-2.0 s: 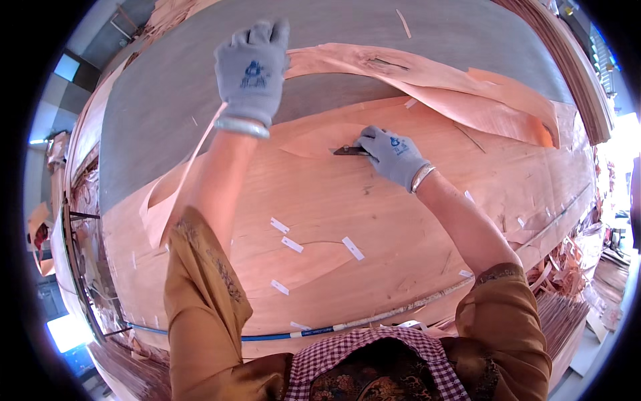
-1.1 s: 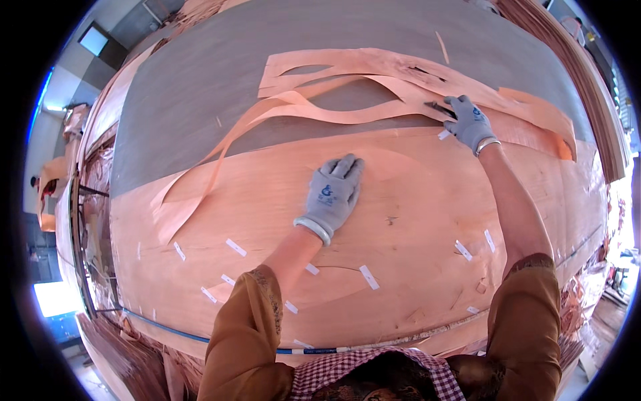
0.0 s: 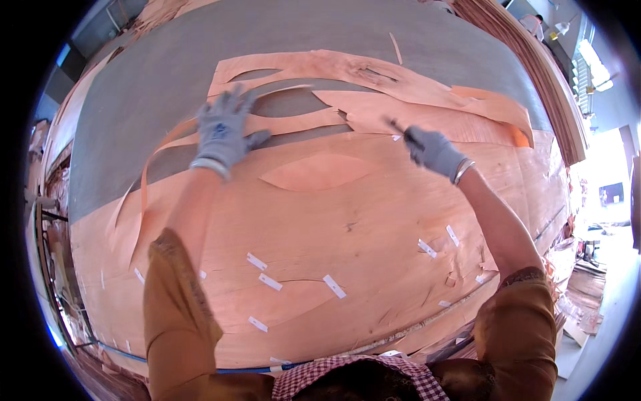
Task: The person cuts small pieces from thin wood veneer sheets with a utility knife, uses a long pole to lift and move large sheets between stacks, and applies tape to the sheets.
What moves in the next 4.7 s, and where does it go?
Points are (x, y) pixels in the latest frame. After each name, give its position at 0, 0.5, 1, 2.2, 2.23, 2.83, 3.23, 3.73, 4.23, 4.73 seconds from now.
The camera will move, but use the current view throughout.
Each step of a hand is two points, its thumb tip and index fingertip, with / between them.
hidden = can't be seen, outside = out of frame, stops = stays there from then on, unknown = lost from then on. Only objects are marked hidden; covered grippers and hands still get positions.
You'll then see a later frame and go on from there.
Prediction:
black utility knife: (402, 131) (441, 98) (576, 191) (366, 301) (365, 304) (353, 307) (337, 319) (359, 286) (375, 292) (359, 296)
long narrow veneer strip: (205, 128) (92, 179) (78, 257) (224, 357) (224, 358) (217, 359) (215, 365) (207, 392) hidden hidden
wide veneer offcut with cutouts: (411, 83) (405, 78) (518, 142) hidden hidden hidden hidden hidden hidden hidden
left hand: (253, 125)/(248, 95) (76, 199)/(74, 182) (87, 252)/(85, 230) (245, 344)/(252, 331) (245, 345)/(251, 333) (235, 349)/(243, 332) (237, 358)/(243, 343) (224, 397)/(222, 395) (287, 368)/(286, 360) (341, 313)/(341, 316)
right hand: (410, 148)/(407, 135) (433, 105)/(433, 96) (573, 197)/(573, 189) (365, 321)/(356, 314) (363, 326)/(355, 318) (348, 327)/(343, 311) (341, 327)/(344, 320) (346, 303)/(343, 301) (362, 315)/(363, 303) (355, 319)/(353, 314)

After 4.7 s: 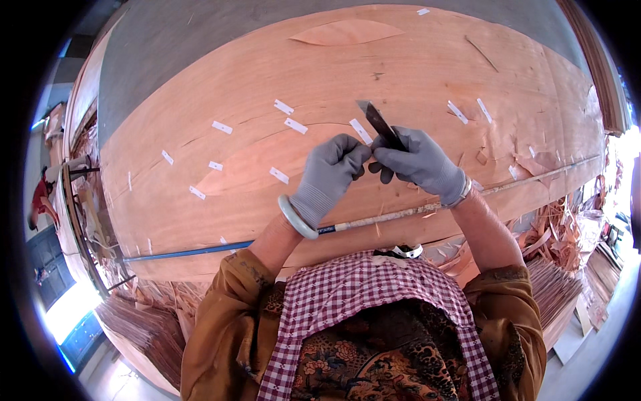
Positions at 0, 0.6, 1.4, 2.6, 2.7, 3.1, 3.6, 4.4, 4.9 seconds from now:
black utility knife: (383, 128) (390, 141) (388, 61) (443, 255) (446, 246) (455, 251) (418, 262) (428, 78) (435, 77)
tiny veneer piece: (369, 149) (353, 151) (360, 78) hidden hidden hidden (392, 235) (340, 95) hidden
white paper tape strip: hidden hidden hidden (404, 258) (404, 258) (404, 258) (403, 270) (401, 80) (411, 82)
left hand: (364, 149)/(365, 157) (340, 141)/(349, 154) (354, 97)/(359, 85) (361, 90)/(366, 76) (357, 88)/(363, 74) (351, 90)/(358, 79) (386, 230)/(389, 228) (345, 112)/(351, 96) (364, 92)/(371, 79)
right hand: (379, 153)/(377, 154) (381, 159)/(387, 153) (391, 76)/(394, 80) (434, 278)/(435, 249) (433, 275)/(430, 243) (447, 262)/(439, 263) (417, 272)/(415, 260) (415, 93)/(411, 92) (421, 90)/(417, 88)

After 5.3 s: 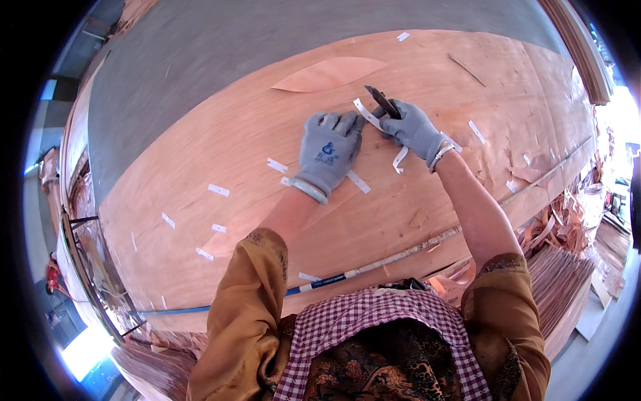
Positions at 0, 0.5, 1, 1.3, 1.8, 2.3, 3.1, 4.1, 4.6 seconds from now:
black utility knife: (385, 103) (375, 100) (397, 113) (394, 115) (389, 117) (404, 103) (385, 97) (386, 97) (420, 72)
white paper tape strip: (369, 114) (364, 108) (377, 120) (374, 118) (377, 127) (381, 106) (369, 101) (370, 100) (402, 76)
left hand: (355, 139)/(359, 124) (354, 135)/(359, 119) (366, 141)/(369, 120) (357, 133)/(355, 105) (370, 145)/(372, 119) (354, 123)/(359, 107) (345, 95)/(345, 93) (350, 106)/(341, 102) (357, 90)/(359, 78)
right hand: (380, 122)/(379, 121) (368, 115)/(385, 116) (389, 132)/(396, 135) (389, 134)/(398, 137) (387, 136)/(394, 138) (387, 117)/(386, 116) (375, 107)/(376, 112) (375, 108)/(375, 111) (410, 83)/(408, 82)

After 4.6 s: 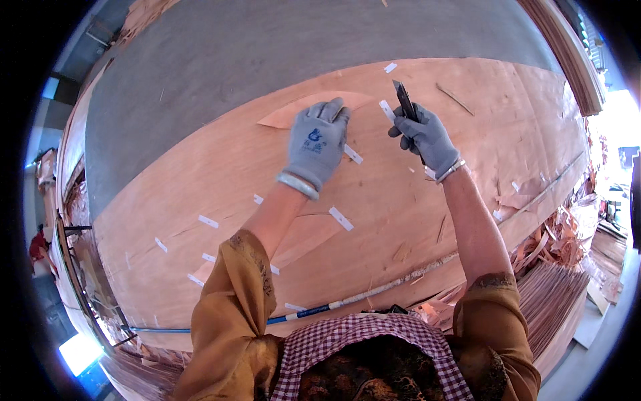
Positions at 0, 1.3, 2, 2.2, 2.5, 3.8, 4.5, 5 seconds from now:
black utility knife: (407, 106) (326, 102) (286, 97) (284, 99) (284, 102) (354, 80) (436, 262) (387, 307)
leaf-shaped veneer patch: (314, 106) (300, 113) (309, 111) stops
white paper tape strip: (388, 111) (309, 117) (273, 118) (271, 118) (277, 122) (322, 93) (322, 93) hidden
left hand: (342, 126)/(344, 113) (272, 140)/(270, 121) (271, 146)/(268, 127) (270, 145)/(265, 126) (276, 140)/(276, 118) (319, 112)/(323, 90) (341, 156)/(344, 127) (325, 343)/(323, 333)
right hand: (396, 118)/(394, 116) (324, 119)/(321, 117) (285, 116)/(287, 117) (284, 118)/(286, 120) (286, 123)/(294, 122) (353, 99)/(361, 100) (428, 280)/(420, 269) (379, 316)/(367, 314)

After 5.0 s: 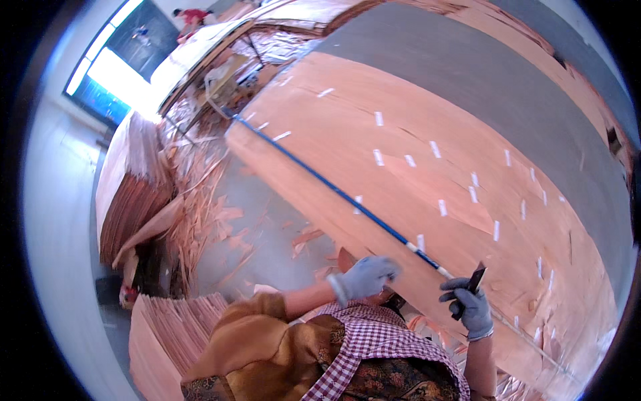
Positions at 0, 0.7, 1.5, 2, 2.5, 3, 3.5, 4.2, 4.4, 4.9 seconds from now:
black utility knife: (470, 290) (266, 197) (291, 109) (327, 124) (297, 113) (230, 153) (214, 128) (225, 108) (224, 106) (220, 117)
long blue and white pole: (443, 272) (443, 272) (443, 272) (422, 199) (423, 195) (389, 253) (383, 112) (322, 32) (367, 28) (266, 156)
large taped veneer sheet: (471, 216) (471, 216) (471, 216) (471, 216) (471, 216) (471, 216) (471, 216) (456, 202) (435, 190) (431, 169)
left hand: (389, 282)/(398, 275) (220, 269)/(229, 259) (196, 227)/(199, 229) (209, 108)/(211, 111) (269, 65)/(275, 65) (321, 61)/(329, 60) (328, 60)/(333, 60) (339, 59)/(347, 58) (315, 41)/(322, 43) (295, 25)/(305, 25)
right hand: (459, 292)/(451, 285) (256, 192)/(256, 192) (285, 111)/(286, 113) (326, 119)/(329, 121) (292, 112)/(301, 113) (237, 148)/(236, 150) (216, 123)/(218, 126) (227, 102)/(232, 104) (226, 100)/(230, 103) (224, 110)/(227, 119)

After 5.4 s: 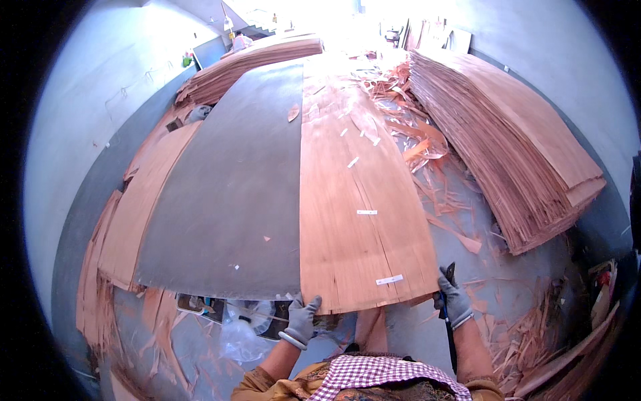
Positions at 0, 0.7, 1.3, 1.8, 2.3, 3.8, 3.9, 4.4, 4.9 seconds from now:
black utility knife: (448, 279) (571, 295) (610, 252) (619, 211) (614, 185) (599, 168) stops
long blue and white pole: (448, 326) (575, 328) (600, 288) (612, 248) (611, 213) (604, 190) stops
large taped veneer sheet: (351, 165) (483, 188) (537, 141) (555, 126) (552, 135) (547, 143) (546, 142) (547, 146) (557, 136)
left hand: (319, 299)/(315, 291) (557, 214)/(550, 214) (610, 187)/(600, 176) (605, 180)/(601, 173) (535, 204)/(530, 215) (558, 185)/(558, 189) (558, 176)/(557, 179) (561, 165)/(559, 166) (584, 131)/(583, 129)
right hand: (442, 280)/(442, 271) (566, 301)/(564, 286) (605, 253)/(604, 244) (616, 215)/(614, 213) (612, 187)/(609, 183) (597, 171)/(598, 172) stops

